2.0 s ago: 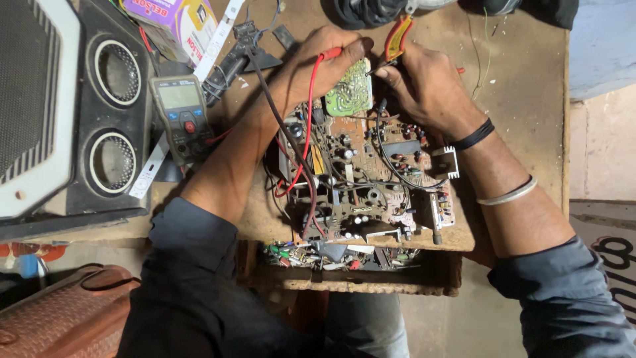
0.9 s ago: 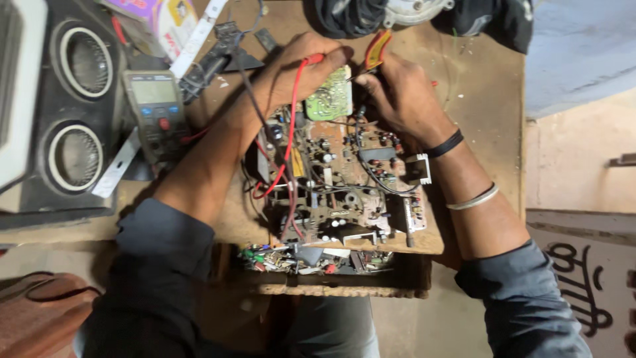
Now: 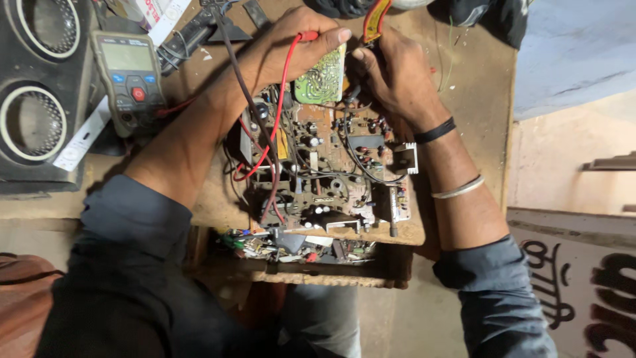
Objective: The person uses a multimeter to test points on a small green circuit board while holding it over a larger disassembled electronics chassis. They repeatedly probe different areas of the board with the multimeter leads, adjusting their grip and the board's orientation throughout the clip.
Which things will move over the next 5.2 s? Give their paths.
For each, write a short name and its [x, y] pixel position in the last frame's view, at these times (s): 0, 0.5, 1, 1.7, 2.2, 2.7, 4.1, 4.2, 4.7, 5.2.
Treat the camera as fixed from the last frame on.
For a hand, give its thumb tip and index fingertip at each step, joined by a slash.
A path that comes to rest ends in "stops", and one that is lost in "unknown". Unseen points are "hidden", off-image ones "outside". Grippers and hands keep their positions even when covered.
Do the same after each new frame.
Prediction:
red multimeter probe: [308, 36] [310, 37] [311, 40] [312, 37] [311, 38] [310, 40] [314, 21] [316, 21] [311, 23] [319, 28]
red and yellow handled cutter: [375, 22] [378, 22] [383, 17] [378, 21] [383, 19] [380, 19] [387, 14] [388, 14] [384, 20] [374, 25]
left hand: [347, 35]/[317, 55] [346, 36]/[317, 52] [351, 36]/[325, 54] [351, 38]/[324, 55] [350, 40]/[327, 55] [351, 39]/[327, 55] [350, 37]/[344, 52] [350, 41]/[344, 53] [342, 46]/[338, 52] [348, 50]/[351, 49]
right hand: [357, 53]/[371, 45] [356, 54]/[366, 48] [361, 48]/[373, 40] [359, 53]/[369, 42] [361, 51]/[369, 41] [357, 52]/[367, 43] [379, 54]/[383, 22] [379, 54]/[386, 17] [377, 57]/[386, 21] [366, 61]/[371, 46]

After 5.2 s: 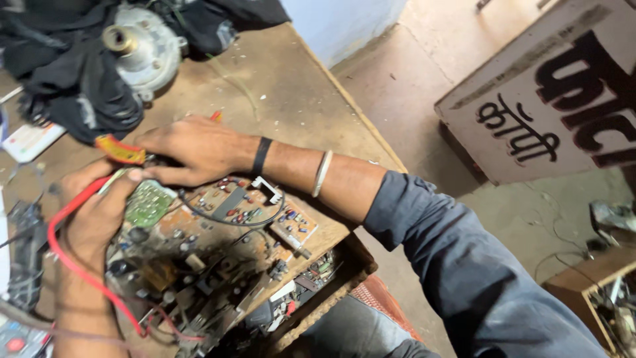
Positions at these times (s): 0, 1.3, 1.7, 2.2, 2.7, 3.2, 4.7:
small green circuit board: [149, 203] [152, 219] [138, 216] [143, 214] [146, 212] stops
red multimeter probe: [94, 188] [102, 210] [90, 205] [93, 205] [98, 201] stops
left hand: [137, 175]/[143, 168] [135, 184]/[135, 198] [124, 181]/[131, 199] [112, 174]/[125, 191] [118, 172]/[132, 188] [118, 172]/[129, 189] [125, 171]/[128, 196]
right hand: [144, 181]/[145, 160] [144, 185]/[136, 165] [137, 181]/[143, 161] [135, 178]/[144, 162] [129, 176]/[142, 160] stops

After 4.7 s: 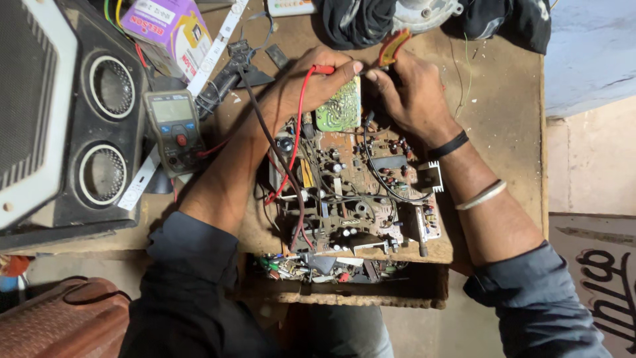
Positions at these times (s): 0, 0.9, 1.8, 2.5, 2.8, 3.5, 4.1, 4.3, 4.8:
left hand: [361, 66]/[337, 86] [362, 68]/[341, 87] [361, 67]/[345, 86] [363, 67]/[335, 83] [361, 66]/[354, 82] [361, 64]/[350, 81] [358, 66]/[338, 86] [360, 67]/[335, 84] [361, 61]/[350, 82]

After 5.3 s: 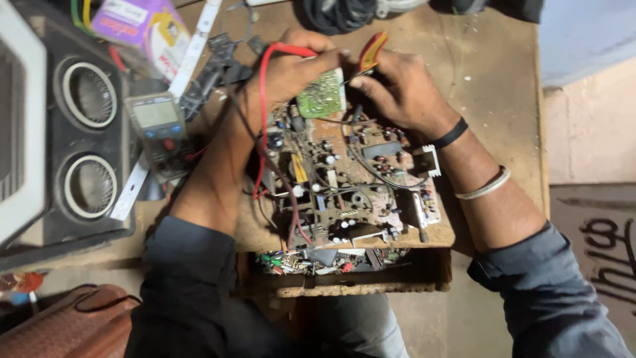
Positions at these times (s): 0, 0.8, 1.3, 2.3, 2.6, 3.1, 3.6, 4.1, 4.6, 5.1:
small green circuit board: [322, 94] [321, 91] [319, 95] [322, 96] [329, 88] [333, 84] [323, 93] stops
red multimeter probe: [296, 51] [297, 46] [296, 50] [297, 52] [302, 44] [306, 39] [299, 49] stops
red and yellow handled cutter: [371, 54] [369, 51] [364, 52] [365, 56] [373, 48] [376, 40] [367, 49] [367, 49] [363, 56] [363, 56]
left hand: [347, 56]/[338, 70] [348, 57]/[342, 64] [346, 58]/[334, 72] [343, 65]/[340, 67] [346, 54]/[350, 57] [353, 50]/[355, 52] [343, 58]/[339, 68] [341, 55]/[323, 72] [342, 55]/[333, 67] [344, 56]/[331, 69]
right hand: [355, 81]/[364, 67] [353, 83]/[360, 68] [350, 83]/[359, 68] [353, 85]/[350, 56] [368, 77]/[368, 55] [371, 72]/[373, 52] [350, 84]/[350, 57] [348, 81]/[359, 70] [345, 85]/[353, 69] [347, 84]/[352, 72]

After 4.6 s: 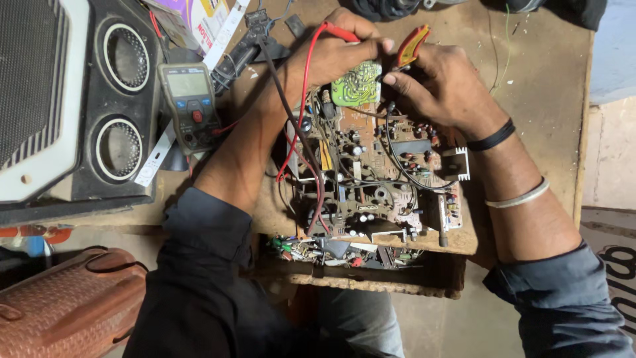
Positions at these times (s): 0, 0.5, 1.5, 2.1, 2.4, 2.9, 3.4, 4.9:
small green circuit board: [357, 85] [355, 82] [358, 80] [356, 78] [359, 65] [352, 73] [357, 73] [370, 69]
red multimeter probe: [342, 33] [341, 32] [343, 30] [335, 31] [327, 18] [324, 21] [336, 18] [348, 23]
red and yellow handled cutter: [410, 48] [411, 47] [409, 51] outside [469, 2] [424, 76] [429, 81] [421, 92]
left hand: [387, 44]/[374, 57] [389, 46]/[372, 58] [391, 43]/[379, 56] [387, 39]/[371, 59] [384, 24]/[371, 46] [385, 30]/[355, 51] [387, 33]/[368, 50] [389, 36]/[387, 40]
right hand: [388, 76]/[397, 60] [389, 76]/[395, 63] [392, 82]/[399, 64] [446, 13]/[435, 34] [438, 21]/[429, 26] [398, 76]/[390, 71] [404, 87]/[404, 83] [410, 79]/[420, 71]

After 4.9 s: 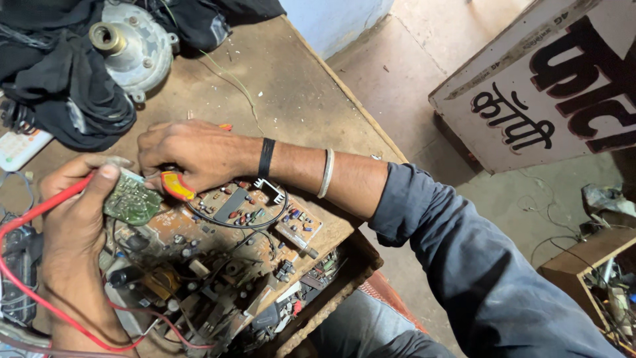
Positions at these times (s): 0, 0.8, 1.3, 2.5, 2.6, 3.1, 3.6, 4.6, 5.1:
small green circuit board: [131, 198] [100, 193] [104, 209] [98, 204] [96, 204] stops
red multimeter probe: [65, 194] [2, 217] [21, 224] [15, 221] [12, 223] [12, 224] [2, 227] [2, 232] [9, 226]
red and yellow handled cutter: [175, 185] [178, 187] [175, 175] [159, 147] [160, 149] [150, 157] [152, 170] [147, 175] [148, 167]
left hand: [115, 168]/[123, 167] [57, 167]/[68, 159] [80, 184]/[101, 181] [62, 177]/[91, 171] [60, 177]/[90, 171] [62, 178]/[88, 176] [51, 178]/[81, 180] [52, 179]/[80, 184] [59, 178]/[87, 183]
right hand: [151, 190]/[157, 174] [130, 198]/[130, 181] [144, 193]/[129, 180] [142, 173]/[135, 153] [139, 172]/[135, 153] [135, 182]/[137, 176] [133, 188]/[116, 192] [122, 186]/[111, 190] [131, 182]/[113, 189]

